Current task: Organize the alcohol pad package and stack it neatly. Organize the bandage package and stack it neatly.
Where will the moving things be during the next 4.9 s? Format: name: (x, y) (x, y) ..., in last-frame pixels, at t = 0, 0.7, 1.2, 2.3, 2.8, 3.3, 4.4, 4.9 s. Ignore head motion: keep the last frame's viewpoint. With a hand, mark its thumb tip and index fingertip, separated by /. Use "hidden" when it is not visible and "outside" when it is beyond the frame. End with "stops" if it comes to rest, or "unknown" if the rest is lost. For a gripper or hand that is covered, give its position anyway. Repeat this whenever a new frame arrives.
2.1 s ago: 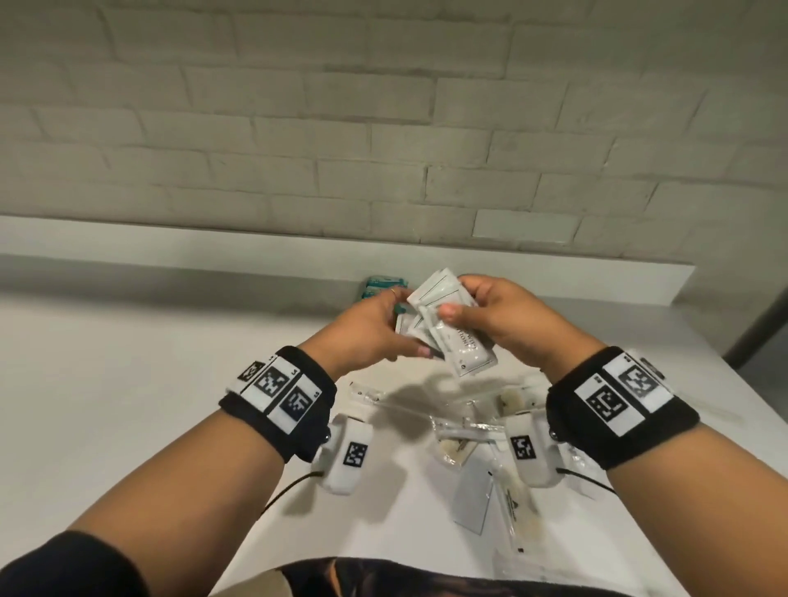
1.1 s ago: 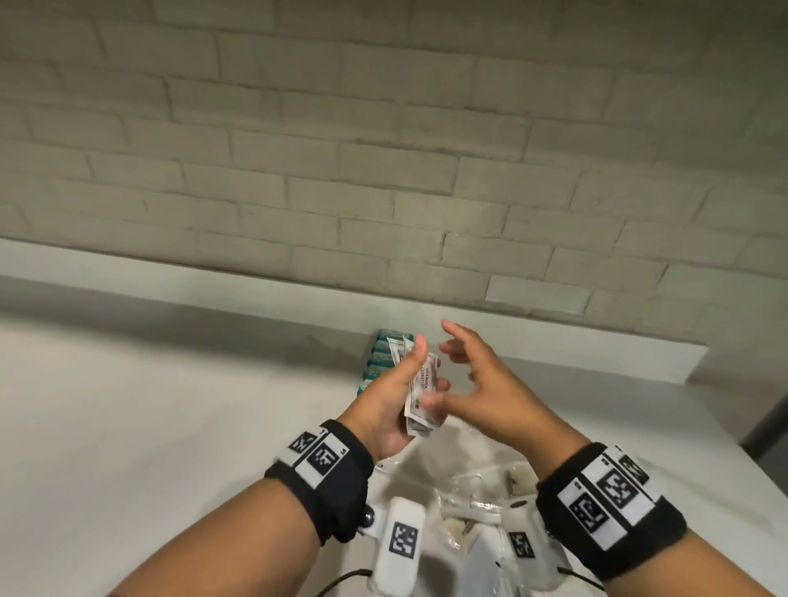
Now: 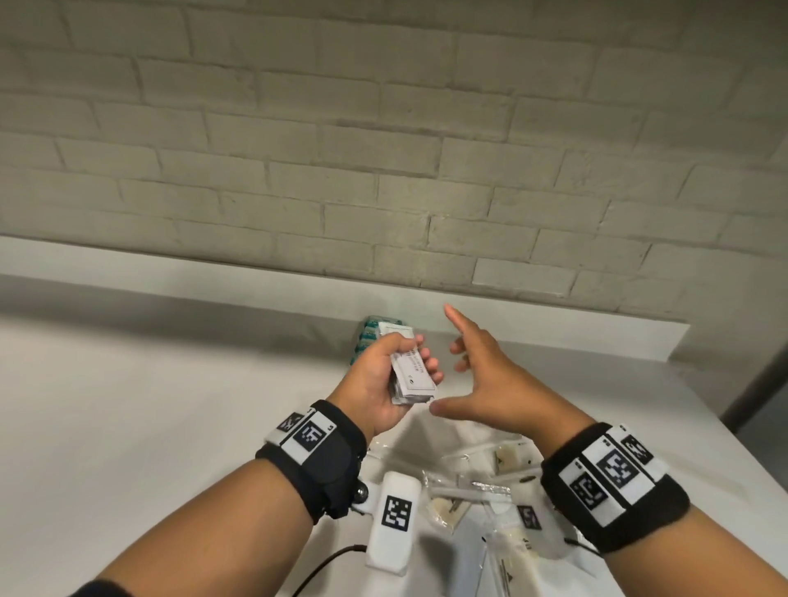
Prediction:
stack of white alcohol pad packets: (410, 367) (456, 377) (469, 377) (449, 332) stops
bunch of white bandage packets: hidden hidden hidden hidden hidden hidden (482, 503) (473, 517)
left hand: (414, 346)/(428, 339) (444, 358)/(442, 359) (462, 378)/(449, 360) (429, 323)/(428, 316) (426, 317)/(425, 324) (428, 314)/(433, 321) (465, 484)/(448, 484) (473, 549)/(458, 494)
right hand: (424, 407)/(442, 306) (460, 368)/(460, 377) (467, 363)/(482, 371) (462, 341)/(451, 321) (485, 337)/(481, 335) (481, 342)/(476, 339) (564, 532)/(533, 527) (599, 554)/(576, 524)

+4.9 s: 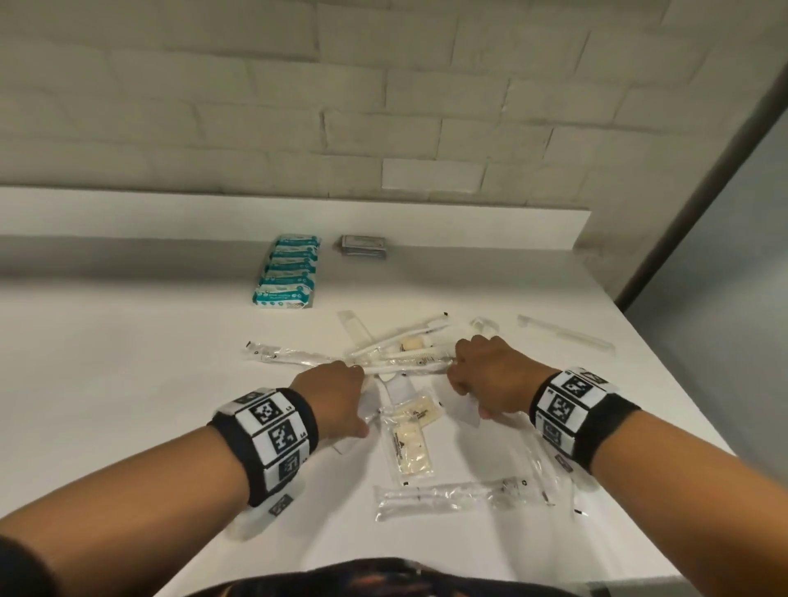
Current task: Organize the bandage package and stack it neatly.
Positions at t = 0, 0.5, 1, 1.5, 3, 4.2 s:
bunch of white bandage packets: (372, 400) (390, 398) (411, 407) (409, 390) (426, 375) (318, 301)
left hand: (371, 425)/(361, 383) (374, 407)/(369, 405) (411, 402)/(390, 404) (402, 394)/(411, 370) (415, 396)/(404, 376) (333, 300)/(345, 288)
right hand: (482, 411)/(465, 392) (478, 399)/(468, 402) (514, 333)/(518, 327) (497, 364)/(491, 352) (589, 467)/(577, 435) (342, 248)/(333, 282)

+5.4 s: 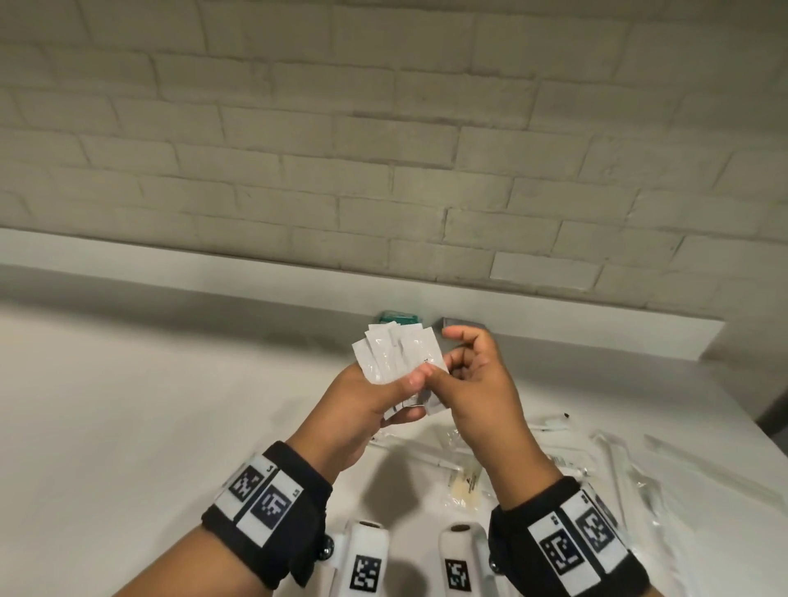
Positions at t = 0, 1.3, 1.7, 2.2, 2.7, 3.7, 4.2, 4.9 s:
bunch of white bandage packets: (399, 357) (399, 360) (413, 360) (425, 346) (443, 351) (459, 368) (417, 390) (429, 360)
left hand: (421, 373)/(427, 349) (391, 346)/(391, 330) (404, 342)/(414, 335) (418, 347)/(429, 340) (438, 355)/(440, 335) (439, 332)/(445, 347) (437, 369)/(448, 365) (437, 331)/(443, 335)
right hand: (421, 365)/(438, 334) (445, 374)/(446, 358) (420, 379)/(427, 345) (439, 354)/(440, 335) (440, 349)/(447, 328) (440, 360)/(447, 319) (406, 466)/(414, 307) (441, 375)/(431, 380)

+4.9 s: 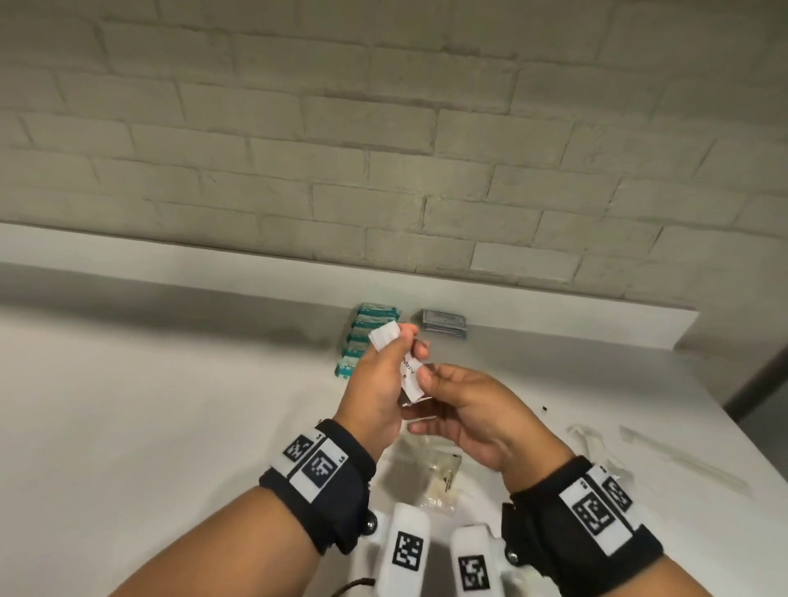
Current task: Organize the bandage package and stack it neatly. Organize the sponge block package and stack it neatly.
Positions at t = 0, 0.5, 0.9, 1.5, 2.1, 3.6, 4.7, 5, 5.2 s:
bunch of white bandage packets: (401, 362) (462, 379) (454, 375) (444, 343) stops
bunch of beige sponge packets: hidden hidden hidden hidden hidden (591, 507) (544, 556) (531, 568) (526, 546)
left hand: (412, 329)/(418, 333) (451, 361)/(451, 338) (447, 381)/(439, 375) (429, 344)/(429, 342) (442, 341)/(433, 320) (484, 476)/(431, 431) outside/(480, 564) outside/(475, 540) outside/(477, 530)
right hand: (416, 375)/(405, 380) (460, 369)/(462, 378) (459, 387)/(460, 366) (450, 359)/(456, 354) (480, 359)/(477, 341) (629, 536)/(606, 492) (570, 568)/(568, 538) outside/(544, 537) (574, 594)/(549, 541)

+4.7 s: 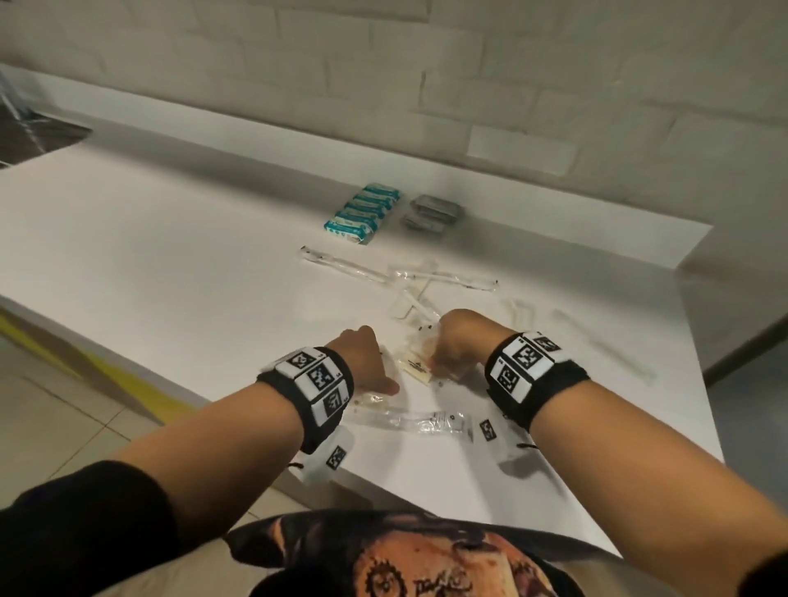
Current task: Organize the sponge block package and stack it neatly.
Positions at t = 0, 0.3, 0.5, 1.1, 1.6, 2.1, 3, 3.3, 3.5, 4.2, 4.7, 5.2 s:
bunch of beige sponge packets: (417, 357) (402, 359) (405, 347) (342, 207) (315, 196) (333, 199) (312, 205) (297, 222) (288, 225) (291, 244) (306, 251) (306, 218)
beige sponge packet: hidden hidden hidden hidden (318, 196) (330, 196) (310, 220) (349, 257) (329, 275) (303, 287) stops
beige sponge packet: hidden hidden hidden hidden hidden hidden hidden hidden (346, 315) (320, 363) (307, 240) (310, 222)
left hand: (397, 389)/(368, 349) (396, 390)/(372, 337) (396, 386)/(378, 334) (321, 169)/(372, 193) (330, 190)/(343, 191) (349, 208)/(350, 199) (327, 223)/(330, 216) (310, 209)/(323, 210) (304, 223)/(310, 213) (308, 242)/(308, 235) (321, 237)/(332, 246) (323, 220)/(335, 216)
right hand: (430, 366)/(445, 355) (410, 387)/(423, 347) (425, 379)/(427, 352) (354, 209)/(356, 200) (344, 213)/(349, 213) (372, 202)/(374, 181) (338, 226)/(339, 221) (374, 243)/(376, 250) (358, 276)/(357, 282) (328, 373)/(331, 347) (323, 241)/(324, 237) (328, 235)/(334, 239)

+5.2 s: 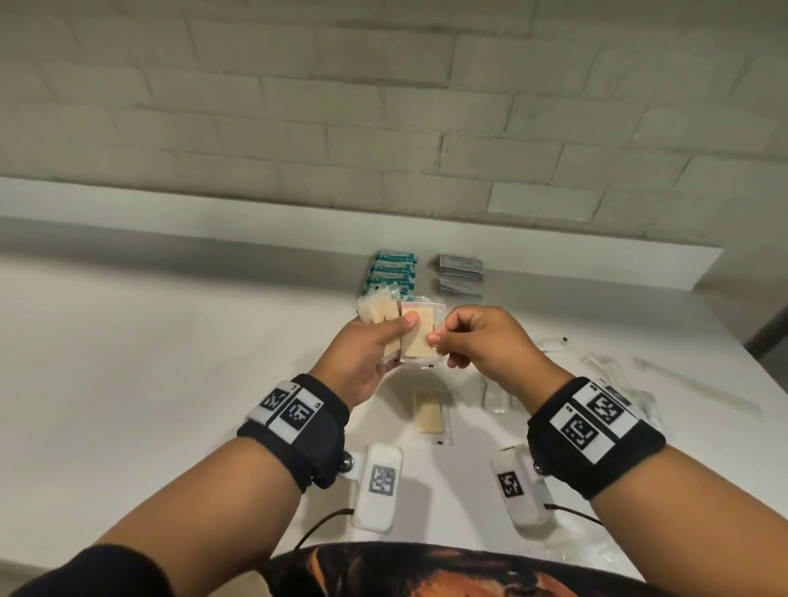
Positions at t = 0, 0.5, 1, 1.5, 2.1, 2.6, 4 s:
bunch of beige sponge packets: (384, 320) (382, 327) (368, 338) (374, 350) (379, 319) (376, 346) (375, 318)
beige sponge packet: (420, 332) (440, 332) (428, 410) (428, 410) (428, 410) (428, 410) hidden
beige sponge packet: hidden hidden hidden (398, 319) (414, 318) (438, 376) (429, 405)
left hand: (415, 321)/(415, 310) (412, 327)/(414, 314) (383, 328)/(384, 317) (383, 309)/(400, 328) (409, 335)/(407, 315) (379, 341)/(387, 323) (403, 320)/(403, 307)
right hand: (427, 339)/(437, 343) (447, 312)/(450, 320) (416, 334)/(415, 339) (414, 324)/(416, 324) (423, 308)/(427, 308) (436, 350)/(437, 353) (423, 312)/(423, 309)

